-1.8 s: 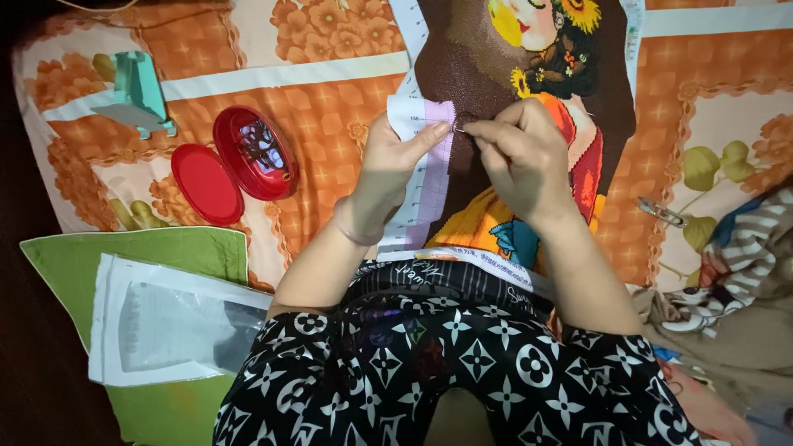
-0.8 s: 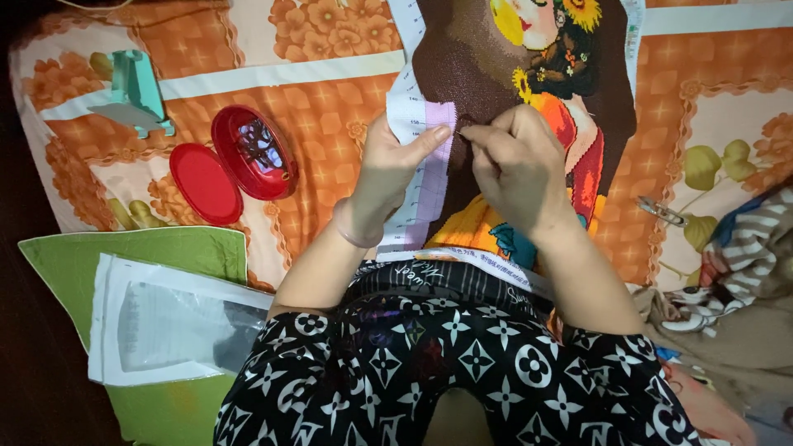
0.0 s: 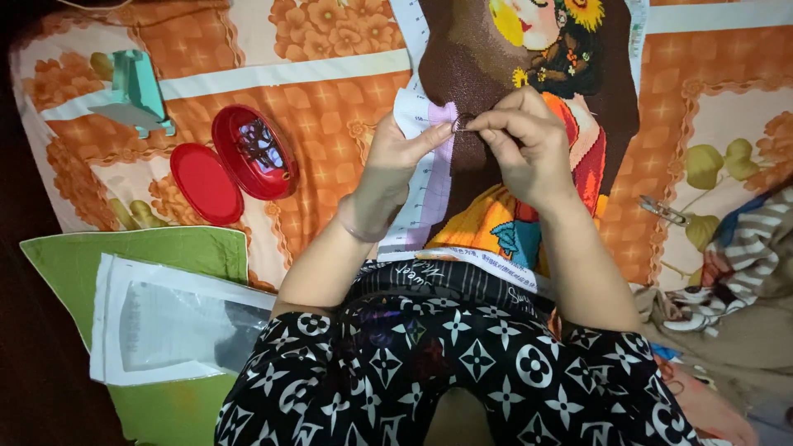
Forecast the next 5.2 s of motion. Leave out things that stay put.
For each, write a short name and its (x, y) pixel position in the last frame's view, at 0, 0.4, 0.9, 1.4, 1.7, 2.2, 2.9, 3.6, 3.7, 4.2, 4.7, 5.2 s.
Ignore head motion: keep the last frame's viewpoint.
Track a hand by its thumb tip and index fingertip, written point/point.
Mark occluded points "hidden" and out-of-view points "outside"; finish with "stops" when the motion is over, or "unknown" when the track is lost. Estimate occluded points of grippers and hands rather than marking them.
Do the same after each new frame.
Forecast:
right hand: (483, 123)/(472, 126) (480, 131)/(475, 128) (466, 130)/(466, 136) (480, 183)/(473, 184) (481, 135)/(470, 128) (486, 135)/(469, 131) (481, 124)/(472, 127) (487, 123)/(474, 129) (529, 142)/(515, 145) (485, 143)/(478, 139) (483, 129)/(466, 123) (482, 116)/(471, 117)

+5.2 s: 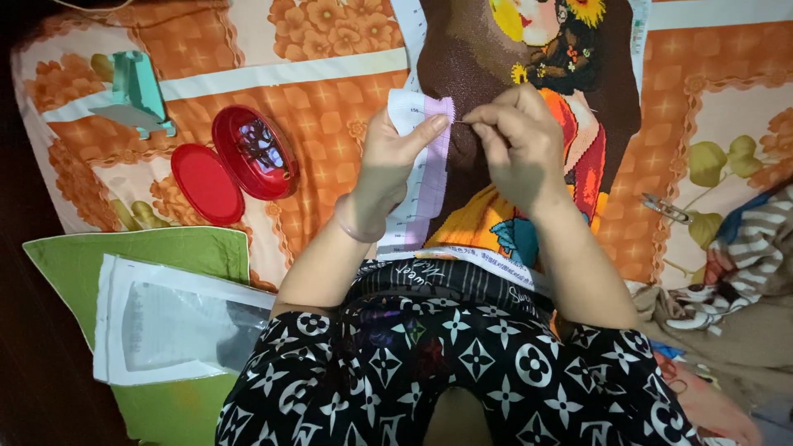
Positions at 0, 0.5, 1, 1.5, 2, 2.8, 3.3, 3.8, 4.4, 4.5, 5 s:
left hand: (445, 117)/(437, 107) (448, 118)/(439, 112) (451, 123)/(446, 113) (449, 125)/(440, 115) (443, 105)/(441, 101) (453, 126)/(447, 109) (456, 128)/(451, 107) stops
right hand: (480, 116)/(469, 117) (483, 120)/(470, 121) (470, 123)/(470, 119) (541, 123)/(530, 119) (488, 187)/(486, 183) (490, 132)/(475, 125) (488, 130)/(475, 127) (489, 118)/(475, 124) (486, 120)/(477, 123) (481, 121)/(478, 123) (553, 122)/(541, 121)

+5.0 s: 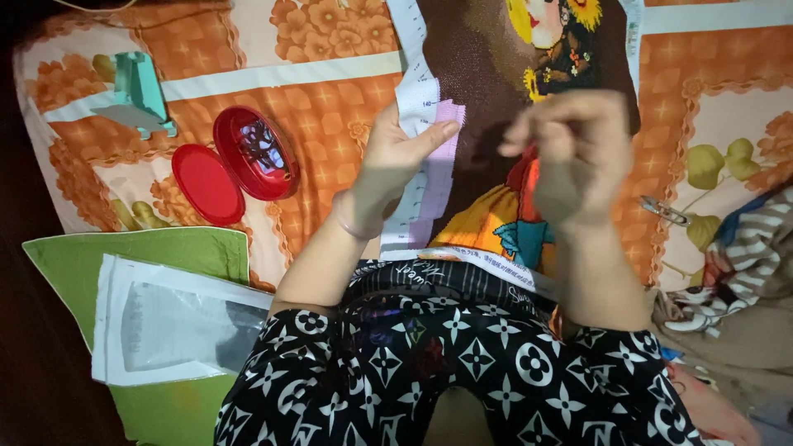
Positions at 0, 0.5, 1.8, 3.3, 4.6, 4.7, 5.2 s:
right hand: (550, 121)/(538, 121) (500, 184)/(485, 193) (487, 137)/(471, 128) (470, 124)/(467, 134) (488, 132)/(473, 127) (492, 132)/(473, 129) (489, 117)/(476, 122)

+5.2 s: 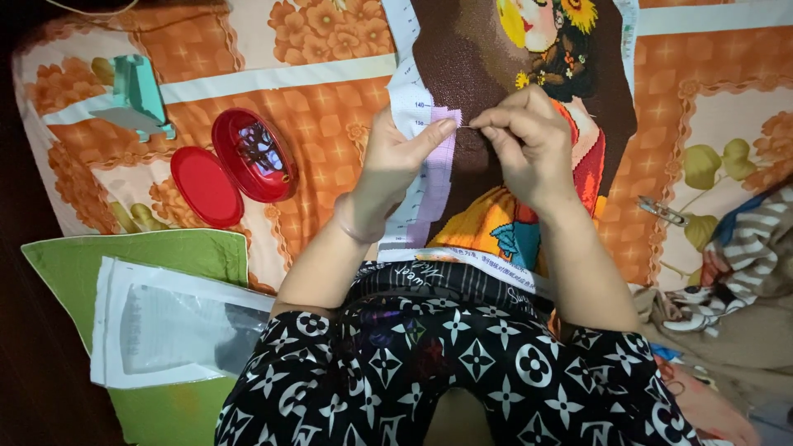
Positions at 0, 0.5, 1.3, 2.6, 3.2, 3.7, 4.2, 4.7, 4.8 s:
right hand: (489, 118)/(475, 123) (475, 121)/(473, 119) (479, 150)/(477, 146) (487, 119)/(474, 122) (486, 124)/(475, 125) (476, 126)/(476, 123) (473, 121)/(470, 123) (527, 128)/(524, 128) (514, 137)/(514, 139)

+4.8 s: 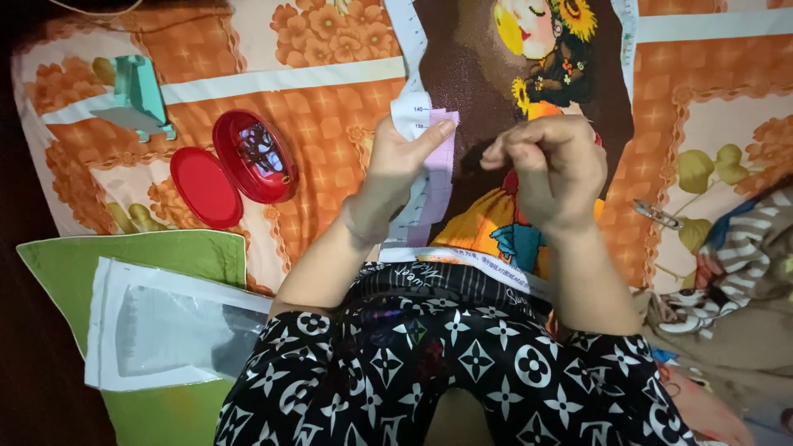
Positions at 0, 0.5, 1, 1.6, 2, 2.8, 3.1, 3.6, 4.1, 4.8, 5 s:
sewing needle with dark thread: hidden hidden (470, 119) (482, 120) (475, 120) (479, 121) (479, 123) (478, 125) (478, 128) stops
left hand: (453, 124)/(441, 119) (455, 111)/(448, 96) (461, 117)/(455, 98) (472, 123)/(463, 96) (474, 123)/(466, 94) (471, 116)/(468, 96) (470, 117)/(464, 100) (473, 124)/(461, 99) (473, 126)/(462, 99) (470, 124)/(458, 98) (470, 128)/(458, 104)
right hand: (514, 140)/(514, 141) (482, 141)/(482, 137) (491, 129)/(479, 118) (503, 130)/(495, 121) (495, 129)/(484, 118) (498, 117)/(489, 117) (498, 120)/(489, 119) (499, 121)/(490, 122) (471, 123)/(469, 117) (494, 152)/(493, 148) (496, 136)/(493, 132)

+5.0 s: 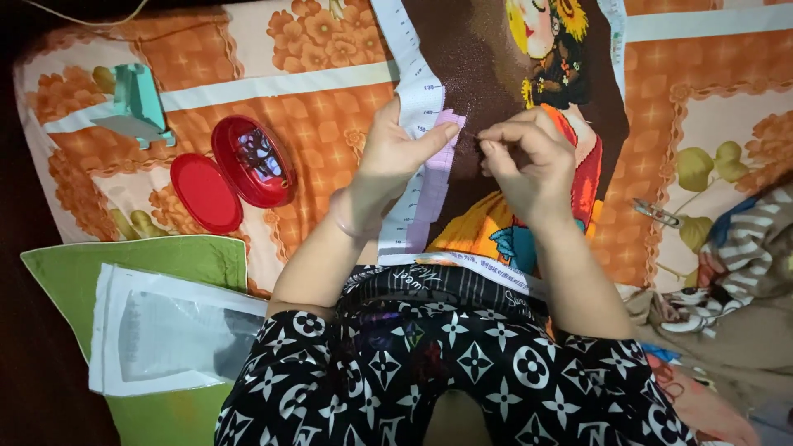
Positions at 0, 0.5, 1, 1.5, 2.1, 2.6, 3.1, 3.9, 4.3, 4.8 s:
right hand: (490, 139)/(486, 135) (490, 136)/(474, 129) (491, 121)/(479, 124) (488, 125)/(481, 125) (481, 117)/(475, 128) (490, 163)/(489, 161) (485, 140)/(474, 129) (490, 142)/(480, 126) (487, 135)/(474, 126) (489, 121)/(480, 122)

